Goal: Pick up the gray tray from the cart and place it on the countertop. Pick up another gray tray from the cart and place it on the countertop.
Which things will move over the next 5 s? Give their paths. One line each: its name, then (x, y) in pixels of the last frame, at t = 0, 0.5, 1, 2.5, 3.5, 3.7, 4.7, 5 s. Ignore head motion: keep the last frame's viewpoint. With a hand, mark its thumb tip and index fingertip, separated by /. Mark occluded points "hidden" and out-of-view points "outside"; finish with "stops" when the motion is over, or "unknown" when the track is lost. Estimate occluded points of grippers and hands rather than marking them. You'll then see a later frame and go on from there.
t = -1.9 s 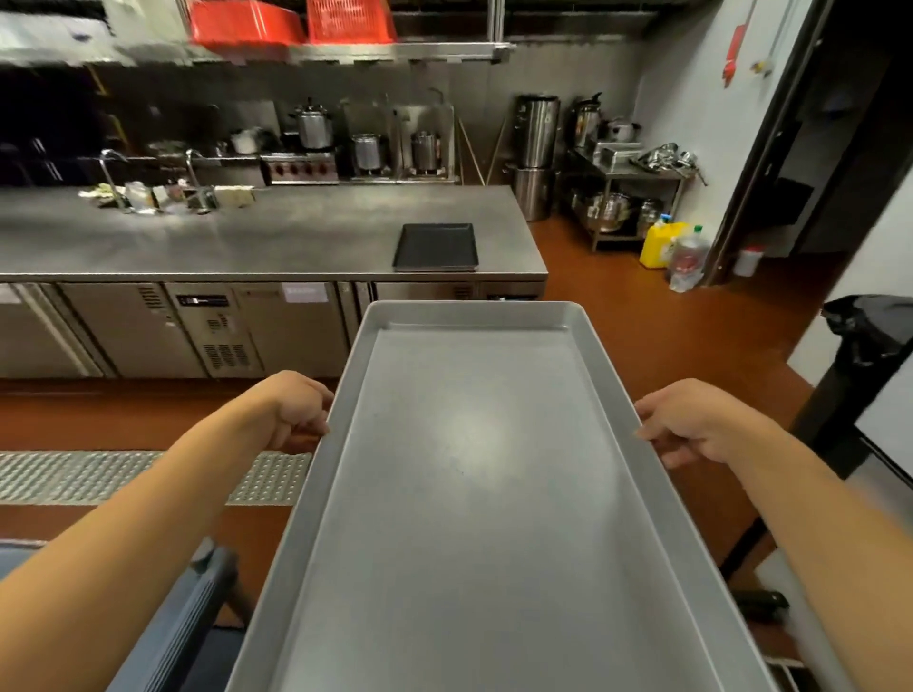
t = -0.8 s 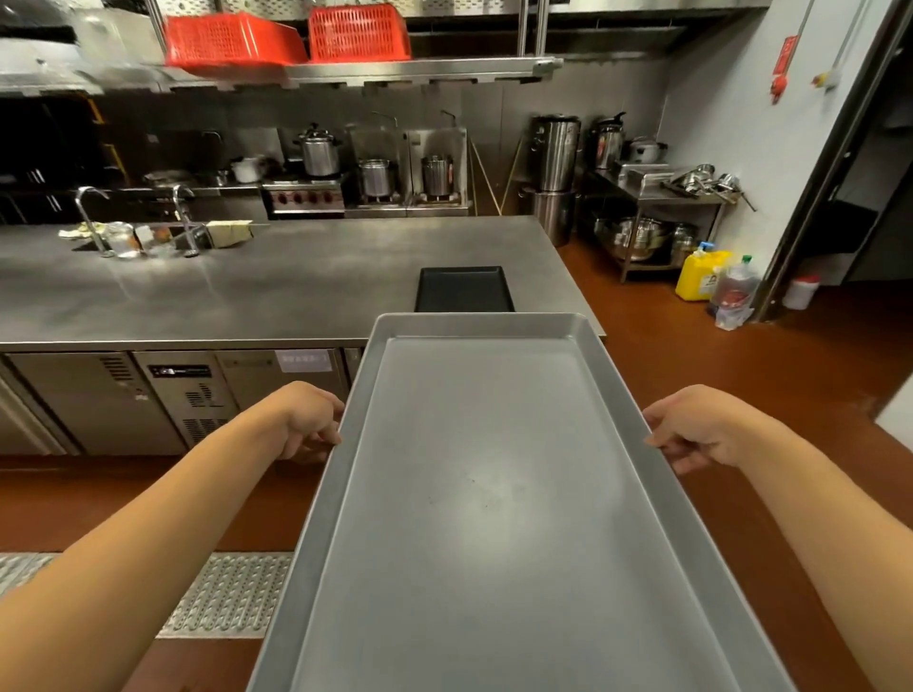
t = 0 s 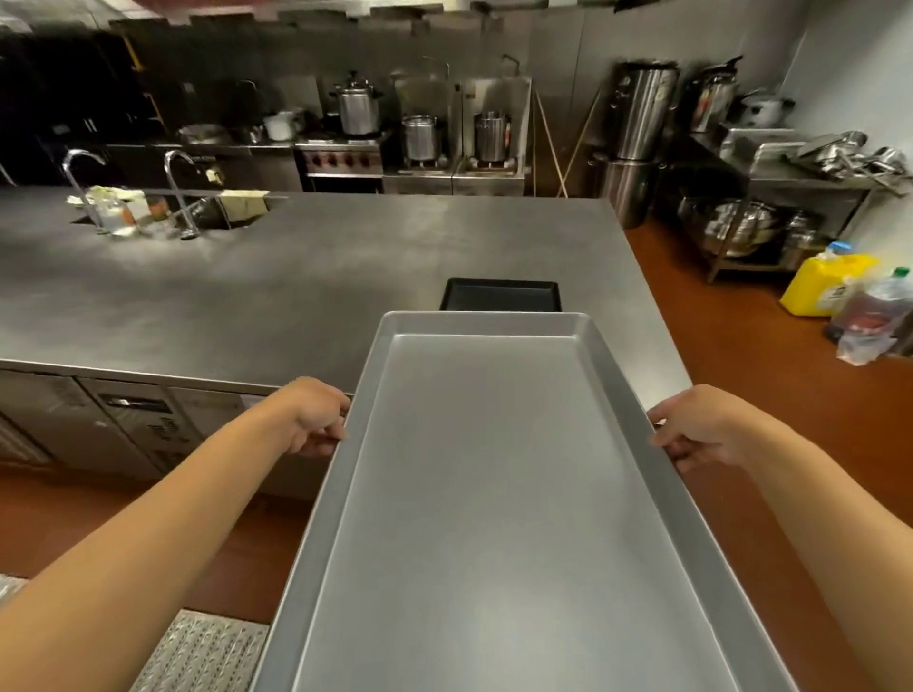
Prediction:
gray metal tray: (502, 482) (487, 335) (499, 333) (500, 344) (499, 343) (499, 340) (501, 231) (501, 231)
left hand: (328, 437)/(361, 419) (391, 306)/(407, 299) (426, 309)/(435, 300) (433, 324)/(438, 317) (430, 328)/(435, 322) (432, 327)/(429, 322) (389, 72)/(383, 70) (237, 45)/(197, 30)
right hand: (668, 450)/(644, 438) (583, 321)/(574, 317) (575, 320)/(565, 316) (567, 335)/(563, 329) (570, 337)/(568, 330) (563, 332)/(571, 327) (495, 94)/(490, 90) (417, 31)/(369, 25)

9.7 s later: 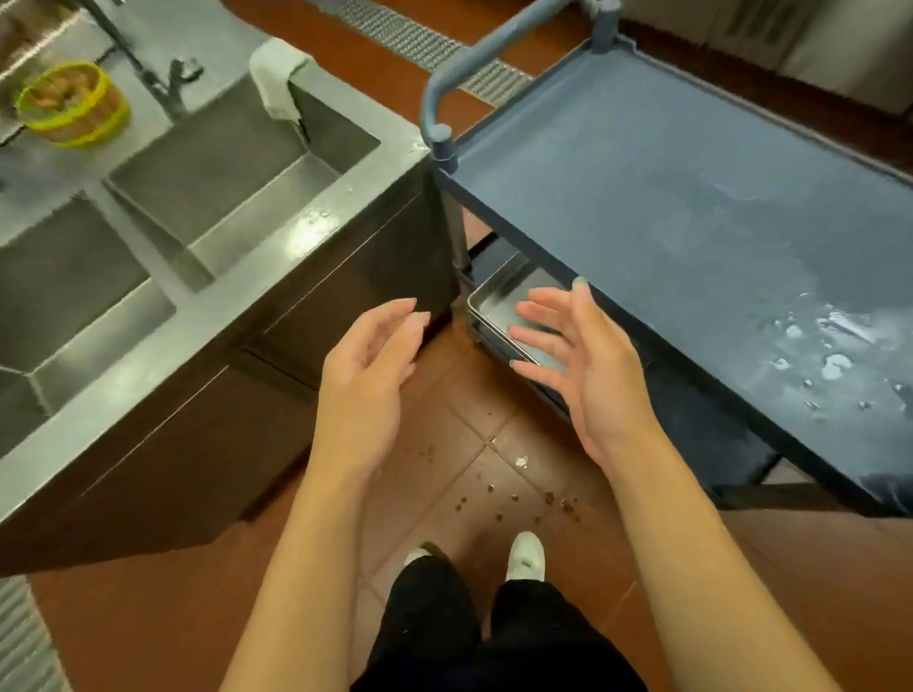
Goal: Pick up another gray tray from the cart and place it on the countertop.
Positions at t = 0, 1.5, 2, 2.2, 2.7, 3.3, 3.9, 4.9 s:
gray metal tray with water droplets: (516, 307) (516, 307) (516, 307) (516, 307) (523, 303) (518, 300) (501, 299) (170, 643)
left hand: (409, 312)/(421, 293) (524, 273)/(534, 268) (535, 249)/(540, 250) unknown
right hand: (573, 284)/(528, 291) (615, 347)/(611, 338) (663, 355)/(653, 347) (665, 346)/(658, 351) (661, 348)/(657, 351) (656, 349)/(659, 351) (641, 368)/(640, 376) (552, 626)/(573, 638)

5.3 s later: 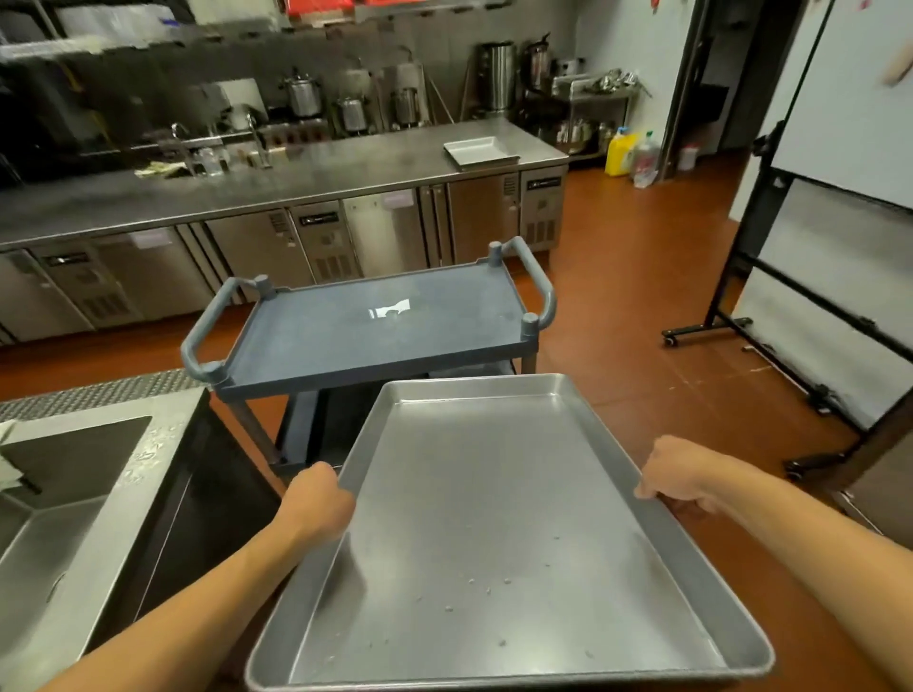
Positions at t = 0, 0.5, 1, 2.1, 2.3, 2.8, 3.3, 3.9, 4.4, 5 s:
gray metal tray with water droplets: (492, 511) (881, 441) outside (810, 92) (792, 83) (703, 79) (639, 56) (585, 61) (529, 80) (502, 99)
left hand: (339, 494)/(339, 492) (516, 405)/(519, 417) (587, 277)/(598, 288) (644, 74)/(652, 126) (635, 67)/(647, 118) (586, 78)/(581, 116) (555, 56)/(556, 88) (516, 71)/(521, 97) (477, 84)/(474, 107) (460, 102)/(459, 121)
right hand: (636, 489)/(653, 469) outside outside (869, 110)/(874, 118) (849, 94)/(839, 109) (755, 50)/(732, 92) (691, 43)/(669, 78) (619, 52)/(610, 75) (563, 75)/(557, 90) (531, 92)/(530, 104)

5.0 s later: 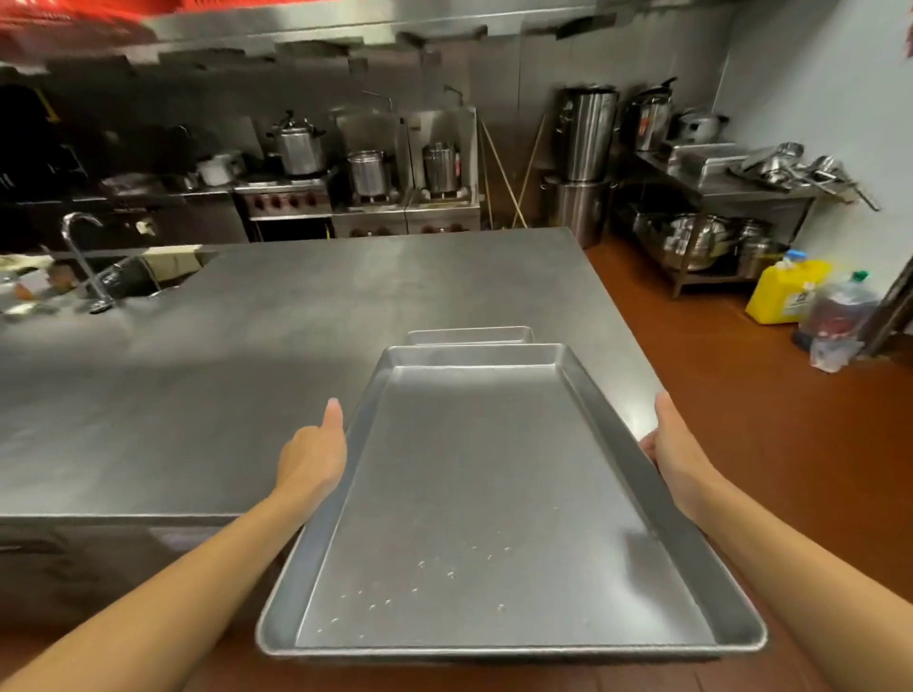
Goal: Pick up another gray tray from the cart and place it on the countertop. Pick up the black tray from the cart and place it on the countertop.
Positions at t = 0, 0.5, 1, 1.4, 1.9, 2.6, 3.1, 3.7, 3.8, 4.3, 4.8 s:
gray metal tray with water droplets: (491, 482) (467, 390) (461, 370) (468, 376) (470, 398) (469, 399) (468, 398) (466, 390) (466, 390) (466, 390) hidden
left hand: (329, 403)/(330, 455) (359, 354)/(361, 399) (369, 345)/(373, 379) (382, 360)/(381, 386) (381, 405)/(380, 416) (385, 412)/(379, 421) (389, 409)/(380, 419) (360, 256)/(374, 274) (332, 231)/(354, 242) (19, 325)/(68, 296) unknown
right hand: (657, 387)/(644, 441) (580, 337)/(577, 377) (559, 334)/(555, 373) (555, 347)/(555, 374) (555, 399)/(557, 404) (555, 407)/(556, 411) (549, 400)/(557, 407) (514, 241)/(496, 269) (511, 220)/(482, 240) (327, 217)/(282, 237) unknown

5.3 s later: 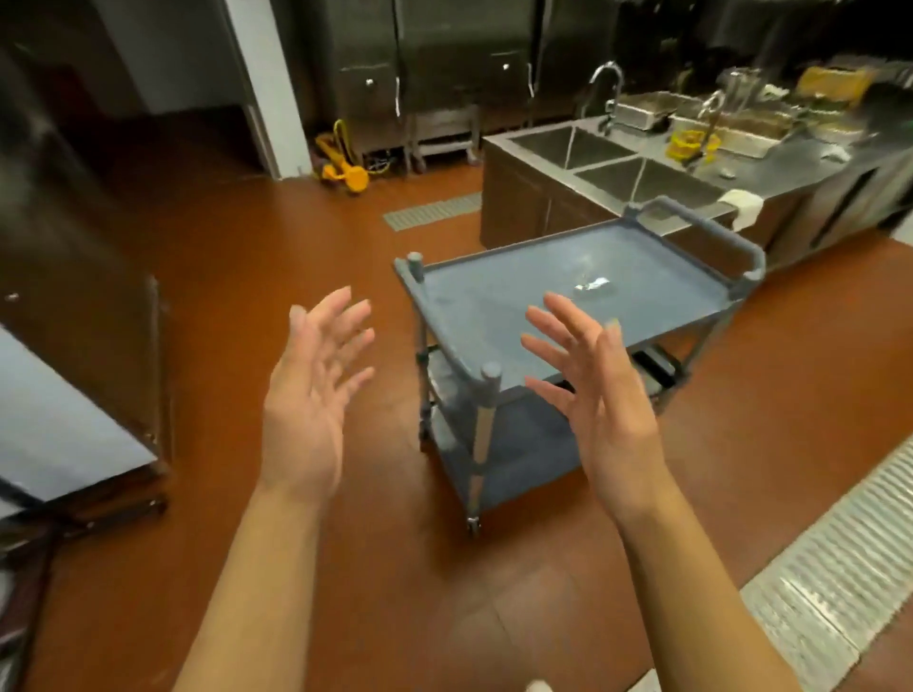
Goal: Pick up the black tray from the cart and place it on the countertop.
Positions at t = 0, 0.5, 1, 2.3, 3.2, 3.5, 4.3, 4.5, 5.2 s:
left hand: (298, 308)/(352, 285) (202, 309)/(229, 301) (135, 200)/(157, 210) outside outside outside (594, 164)/(590, 179) (577, 206)/(575, 219) (562, 266)/(560, 270)
right hand: (598, 330)/(541, 296) (366, 267)/(340, 286) (247, 169)/(243, 191) outside outside outside (560, 165)/(567, 185) (541, 212)/(547, 225) (513, 278)/(521, 282)

